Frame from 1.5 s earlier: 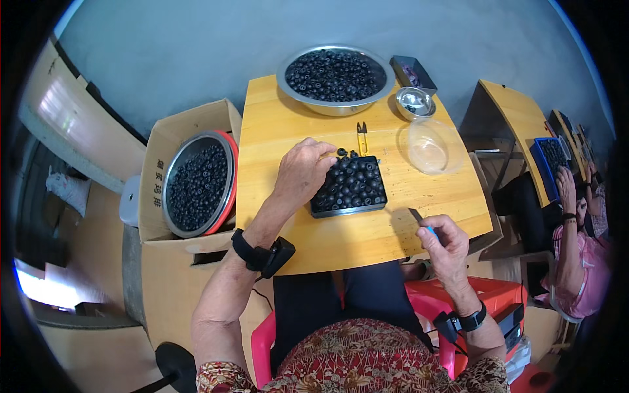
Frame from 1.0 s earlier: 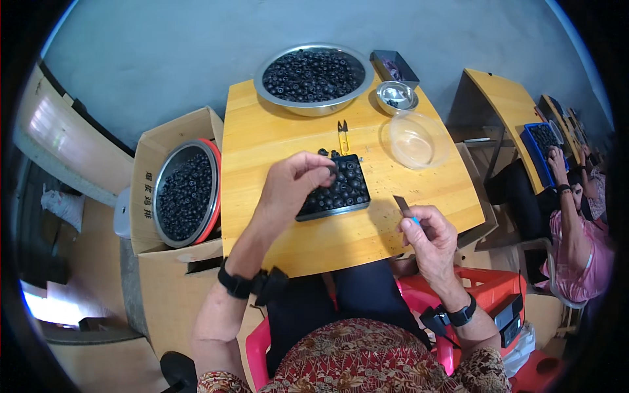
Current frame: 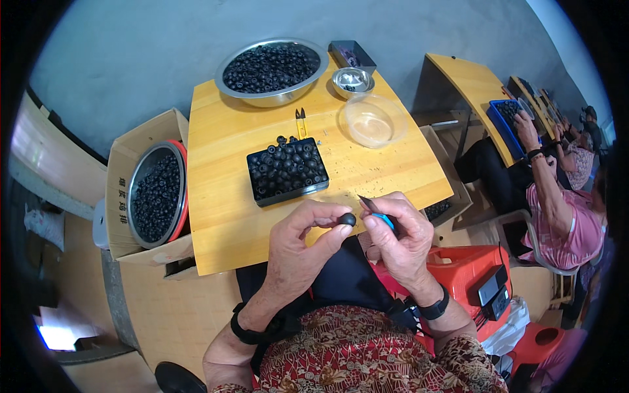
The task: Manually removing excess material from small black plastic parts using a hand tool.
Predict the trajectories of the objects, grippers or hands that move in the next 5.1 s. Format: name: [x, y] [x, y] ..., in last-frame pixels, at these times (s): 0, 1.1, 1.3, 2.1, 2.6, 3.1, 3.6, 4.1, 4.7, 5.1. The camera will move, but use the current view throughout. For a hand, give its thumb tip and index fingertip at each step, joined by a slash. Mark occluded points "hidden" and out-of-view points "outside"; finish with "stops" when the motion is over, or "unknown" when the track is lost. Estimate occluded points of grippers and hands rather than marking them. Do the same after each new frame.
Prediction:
blue-handled knife: [377, 213] [369, 242] [366, 240] [359, 242] [389, 229] [360, 260] [379, 232] [380, 231] [365, 234] [364, 231]
small round black plastic part: [347, 220] [348, 231] [353, 233] [350, 236] [351, 232] [352, 234] [358, 237] [357, 229] [352, 227] [351, 226]
left hand: [343, 230]/[343, 211] [339, 237]/[343, 222] [343, 238]/[346, 226] [343, 243]/[340, 234] [344, 237]/[344, 228] [344, 238]/[342, 232] [343, 236]/[348, 227] [353, 238]/[350, 225] [349, 238]/[348, 223] [349, 239]/[343, 224]
right hand: [364, 221]/[367, 201] [374, 242]/[373, 222] [380, 240]/[373, 221] [377, 244]/[367, 222] [374, 237]/[381, 211] [365, 249]/[361, 231] [362, 252]/[357, 226] [365, 239]/[364, 224] [378, 238]/[376, 215] [379, 236]/[376, 212]

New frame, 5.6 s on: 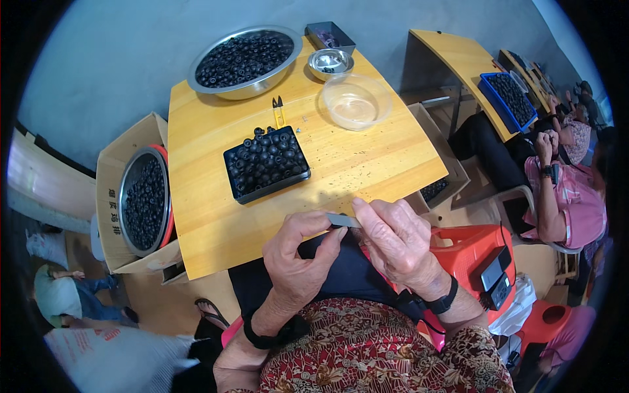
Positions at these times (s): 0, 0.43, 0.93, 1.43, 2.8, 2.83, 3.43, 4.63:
blue-handled knife: [348, 221] [349, 218] [349, 225] [358, 196] [356, 210] [353, 209] [361, 216] [346, 206]
small round black plastic part: [337, 226] [342, 225] [344, 218] [354, 237] hidden hidden hidden hidden
left hand: [340, 232]/[326, 221] [341, 231]/[331, 224] [340, 230]/[330, 222] [345, 236]/[336, 225] [141, 202]/[136, 197] [141, 200]/[135, 194] [245, 148]/[252, 136] [317, 210]/[314, 190]
right hand: [364, 225]/[360, 201] [368, 225]/[363, 200] [367, 228]/[361, 204] [369, 208]/[366, 190] [346, 212]/[344, 206] [345, 211]/[343, 205] [350, 219]/[347, 212] [330, 219]/[321, 194]

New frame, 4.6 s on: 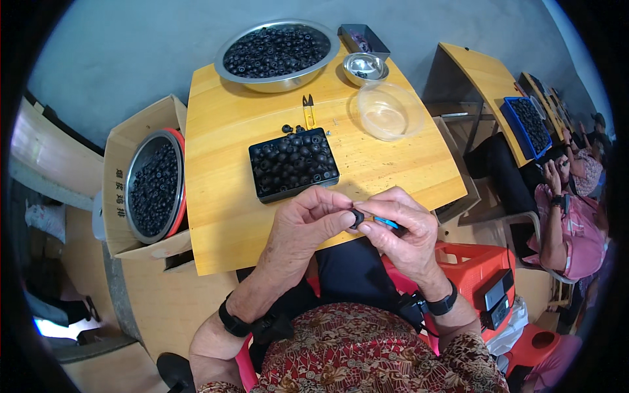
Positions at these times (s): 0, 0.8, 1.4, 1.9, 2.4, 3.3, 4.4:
blue-handled knife: [379, 220] [401, 223] [378, 233] [385, 236] [393, 239] [381, 247] [401, 226]
small round black plastic part: [356, 218] [362, 222] [368, 226] [373, 239] [372, 227] stops
left hand: [350, 221]/[348, 200] [361, 231]/[360, 214] [363, 238]/[362, 224] [373, 247]/[365, 236] [368, 236]/[361, 224] [366, 228]/[364, 221] [372, 231]/[372, 220]
right hand: [361, 231]/[357, 206] [389, 233]/[397, 219] [393, 238]/[395, 227] [408, 206]/[411, 200] [383, 244]/[391, 215] [386, 243]/[383, 221] [386, 231]/[384, 219]

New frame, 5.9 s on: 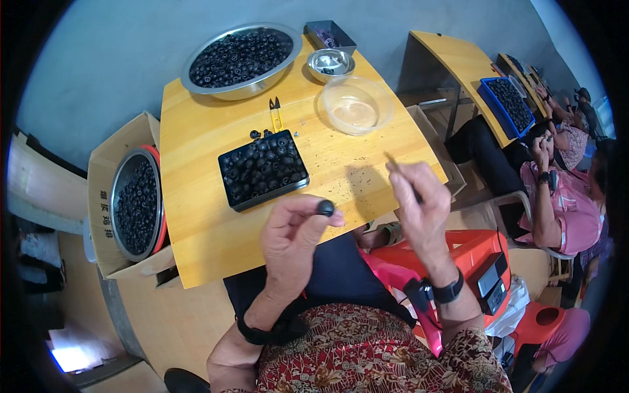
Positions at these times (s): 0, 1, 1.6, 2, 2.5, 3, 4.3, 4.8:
blue-handled knife: [397, 167] [310, 244] [349, 158] [351, 163] [364, 169] [357, 220] [358, 244] [361, 236]
clear plastic bowl: [357, 105] [276, 177] [336, 131] [340, 130] stops
small round black plastic part: [325, 208] [282, 211] [329, 156] stops
small round black plastic part: hidden hidden hidden hidden hidden [321, 217] [336, 225] [342, 225]
left hand: [325, 216]/[320, 208] [255, 230]/[247, 206] [237, 195]/[228, 176] [269, 177]/[267, 163] [278, 182]/[275, 170] [325, 225]/[313, 192] [334, 233]/[334, 216] [333, 234]/[337, 217]
right hand: [392, 180]/[391, 168] [334, 237]/[319, 220] [366, 164]/[361, 158] [362, 168]/[358, 159] [363, 177]/[361, 159] [340, 229]/[334, 214] [358, 243]/[350, 224] [379, 235]/[377, 225]

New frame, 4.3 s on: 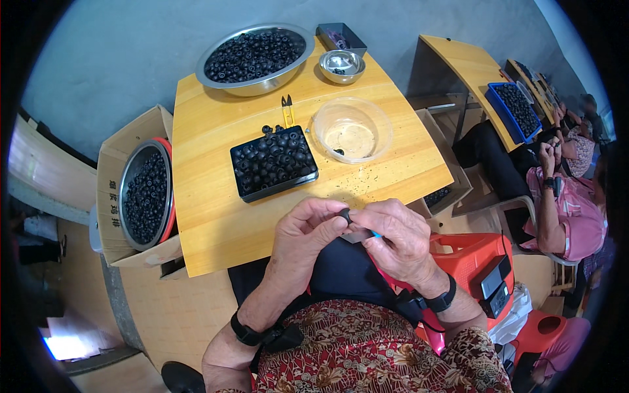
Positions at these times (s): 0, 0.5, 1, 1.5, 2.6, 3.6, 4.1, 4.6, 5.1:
blue-handled knife: [365, 235] [368, 226] [362, 228] [363, 240] [380, 219] [386, 216] [370, 222] [370, 188] [395, 229]
small round black plastic part: [344, 215] [349, 215] [354, 221] [360, 232] [356, 224] [356, 215] [359, 215] [364, 231] [366, 219]
left hand: [341, 223]/[342, 207] [340, 223]/[345, 207] [344, 229]/[347, 216] [353, 240]/[354, 230] [346, 227]/[347, 218] [356, 228]/[354, 212] [359, 228]/[353, 211] [360, 233]/[352, 216] [362, 231]/[360, 214]
right hand: [365, 234]/[357, 214] [385, 226]/[383, 216] [383, 231]/[379, 217] [384, 237]/[380, 223] [368, 233]/[363, 207] [376, 225]/[378, 206] [380, 230]/[381, 201] [385, 213]/[382, 192] [378, 235]/[374, 210]

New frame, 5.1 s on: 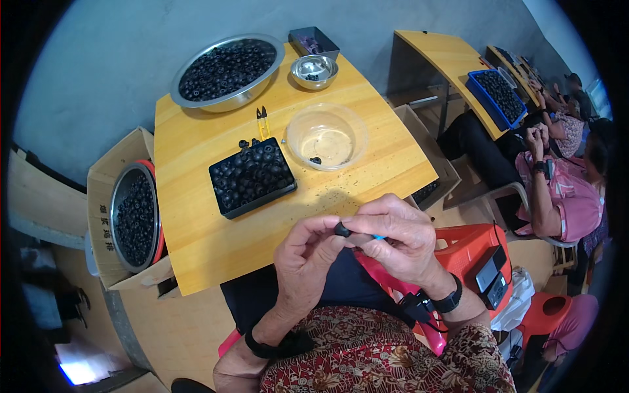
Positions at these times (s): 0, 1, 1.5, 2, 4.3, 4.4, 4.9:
blue-handled knife: [374, 237] [338, 237] [349, 155] [341, 150] [361, 207] [358, 210] [340, 227]
clear plastic bowl: [327, 137] [327, 137] [327, 137] [335, 121] stops
small round black plastic part: [343, 229] [334, 168] [331, 146] [315, 129] stops
left hand: [340, 241]/[338, 223] [332, 226]/[335, 219] [250, 175]/[248, 164] [256, 174]/[252, 163] [323, 224]/[319, 208] [325, 226]/[319, 211] [331, 234]/[323, 219]
right hand: [357, 244]/[350, 220] [348, 239]/[333, 217] [343, 159]/[342, 138] [354, 155]/[349, 144] [351, 219]/[348, 199] [357, 219]/[356, 199] [362, 232]/[349, 206]

